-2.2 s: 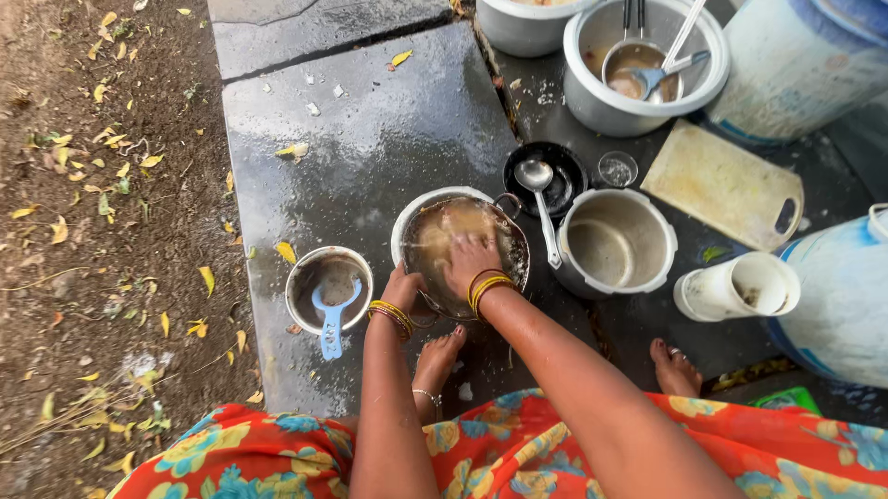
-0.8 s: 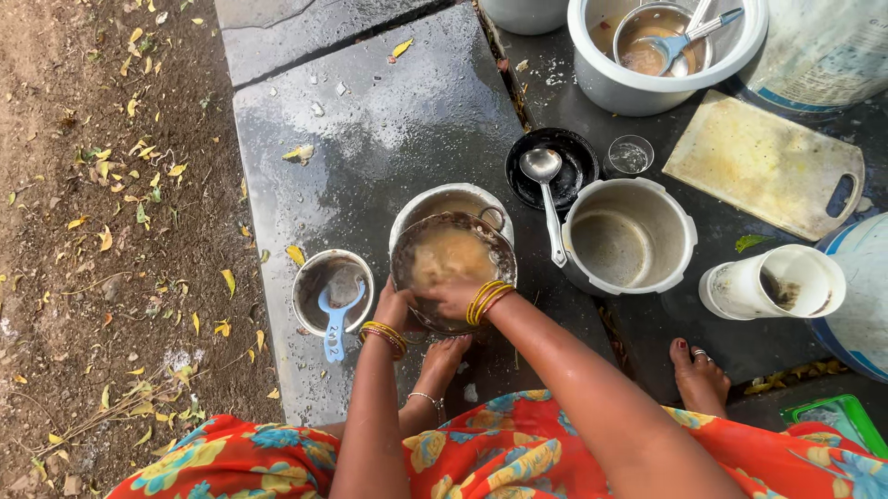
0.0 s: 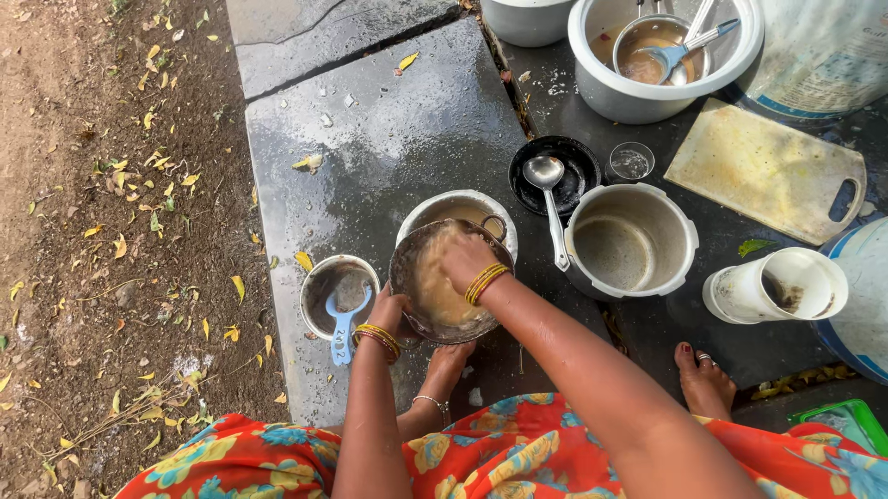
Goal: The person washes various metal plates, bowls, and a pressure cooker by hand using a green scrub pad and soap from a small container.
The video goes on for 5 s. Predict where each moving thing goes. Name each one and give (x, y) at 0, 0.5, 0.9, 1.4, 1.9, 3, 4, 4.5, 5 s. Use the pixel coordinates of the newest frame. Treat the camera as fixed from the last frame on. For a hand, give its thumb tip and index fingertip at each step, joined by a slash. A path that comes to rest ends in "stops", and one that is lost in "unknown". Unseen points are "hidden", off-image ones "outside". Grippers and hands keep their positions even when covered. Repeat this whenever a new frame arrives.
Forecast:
small dark metal wok with loop handles: (451, 280) (451, 287) (440, 275) (406, 241) (397, 210) (403, 224) (455, 158) stops
aluminium pressure cooker pot: (627, 241) (627, 241) (627, 241) (627, 241) (627, 241) (627, 241) (627, 241) (659, 250) (676, 231)
left hand: (406, 303)/(407, 279) (407, 304)/(405, 273) (401, 302)/(399, 274) (370, 279)/(346, 232) (356, 260)/(335, 212) (361, 260)/(343, 216) (453, 223)/(433, 203) (372, 260)/(380, 237) (453, 362)/(460, 330)
right hand: (461, 284)/(433, 277) (465, 252)/(461, 252) (450, 291)/(443, 283) (484, 244)/(473, 232) (453, 255)/(446, 244) (457, 270)/(464, 253) (509, 262)/(504, 252) (592, 266)/(589, 218) (569, 348)/(551, 333)

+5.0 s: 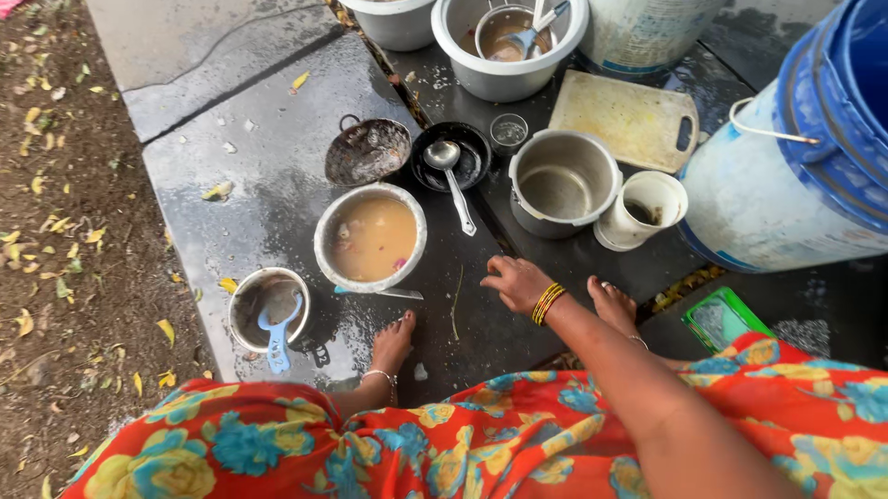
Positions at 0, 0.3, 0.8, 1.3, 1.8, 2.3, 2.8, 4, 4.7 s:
aluminium pressure cooker pot: (563, 182) (563, 182) (563, 182) (563, 182) (563, 182) (563, 182) (563, 182) (532, 167) (575, 203)
white plastic cylindrical container: (642, 209) (642, 209) (642, 209) (642, 209) (642, 209) (640, 208) (667, 163) stops
green rectangular soap tub: (724, 320) (724, 320) (724, 320) (695, 318) (699, 341) (657, 301) (659, 305) (669, 284) (614, 196)
left hand: (410, 341)/(411, 310) (410, 332)/(414, 303) (403, 330)/(391, 329) (397, 317)/(382, 320) (562, 270)/(562, 268) (620, 236)/(633, 226) (630, 215)/(649, 179) (453, 187)/(463, 183) (553, 284)/(562, 278)
right hand: (503, 291)/(486, 282) (540, 244)/(525, 235) (799, 110)/(786, 88) (726, 336)/(731, 312) (739, 334)/(729, 324) (658, 290)/(656, 285) (625, 331)/(639, 302) (664, 317)/(647, 301) (646, 223)/(637, 212)

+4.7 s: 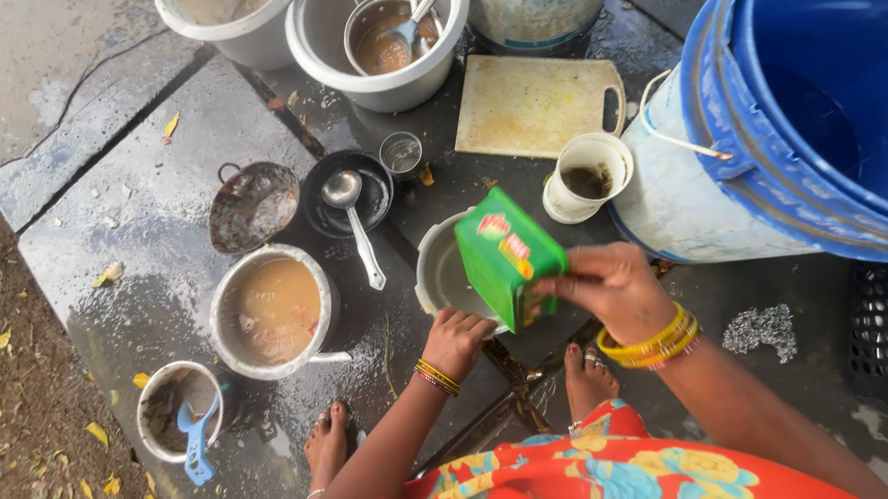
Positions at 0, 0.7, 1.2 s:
green rectangular soap tub: (508, 256) (522, 238) (505, 281)
left hand: (482, 334)/(490, 325) (493, 304)/(451, 248) (452, 270)/(503, 257)
right hand: (551, 290)/(539, 277) (538, 266)/(532, 251) (506, 307)/(494, 272)

